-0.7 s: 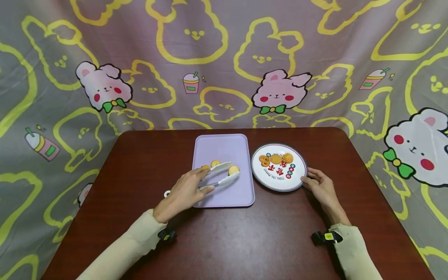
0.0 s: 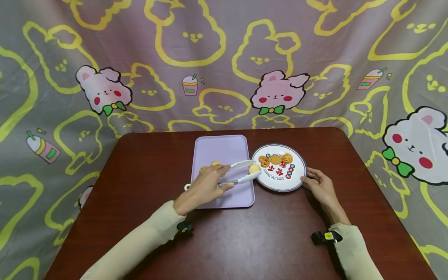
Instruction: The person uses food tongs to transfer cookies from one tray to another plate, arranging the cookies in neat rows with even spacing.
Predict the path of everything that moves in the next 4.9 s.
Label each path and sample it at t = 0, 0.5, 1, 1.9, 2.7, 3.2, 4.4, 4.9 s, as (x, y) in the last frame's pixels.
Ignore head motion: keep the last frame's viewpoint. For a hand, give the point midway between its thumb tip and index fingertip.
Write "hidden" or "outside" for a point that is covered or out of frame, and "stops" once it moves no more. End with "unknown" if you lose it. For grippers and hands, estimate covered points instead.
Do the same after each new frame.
white and steel food tongs: (232, 175) (248, 174) (261, 175) (273, 174) (275, 173) (270, 170) (214, 170) (202, 172)
plain pale round cookie: (254, 169) (268, 170) (279, 172) (289, 171) stops
left hand: (233, 177) (247, 178) (259, 178) (270, 179) (273, 178) (266, 174) (216, 171) (204, 172)

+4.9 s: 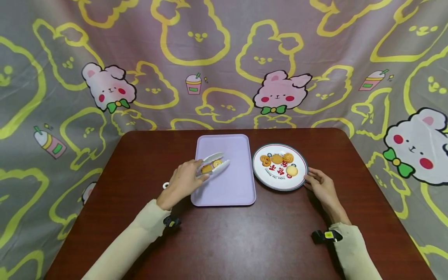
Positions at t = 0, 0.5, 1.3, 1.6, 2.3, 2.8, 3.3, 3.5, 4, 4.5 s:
white and steel food tongs: (204, 170) (200, 172) (197, 174) (198, 173) (203, 170) (215, 168) (230, 169) (237, 170) (251, 170) (261, 173)
pale round cookie with dark specks: (217, 163) (217, 163) (216, 163) (217, 162) (223, 160) (235, 159) (250, 162) (257, 165) (269, 166) (277, 169)
left hand: (206, 170) (202, 173) (198, 175) (199, 174) (205, 172) (216, 170) (230, 171) (236, 172) (249, 173) (258, 174)

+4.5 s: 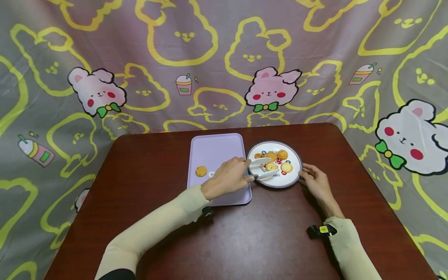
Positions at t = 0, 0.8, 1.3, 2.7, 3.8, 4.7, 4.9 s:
white and steel food tongs: (255, 171) (259, 171) (256, 170) (199, 178) (186, 184) stops
left hand: (252, 173) (255, 176) (252, 173) (201, 179) (186, 183) stops

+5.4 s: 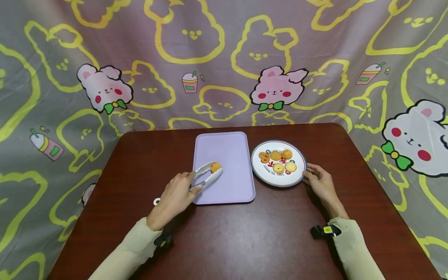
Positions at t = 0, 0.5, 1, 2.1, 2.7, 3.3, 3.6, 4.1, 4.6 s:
white and steel food tongs: (198, 179) (198, 180) (200, 180) (236, 169) (249, 169) (251, 169) (250, 169) (233, 163) (202, 158)
golden brown round cookie: (216, 167) (217, 169) (219, 169) (255, 163) (266, 167) stops
left hand: (198, 181) (198, 182) (201, 180) (236, 171) (247, 176) (246, 177) (246, 176) (232, 163) (200, 159)

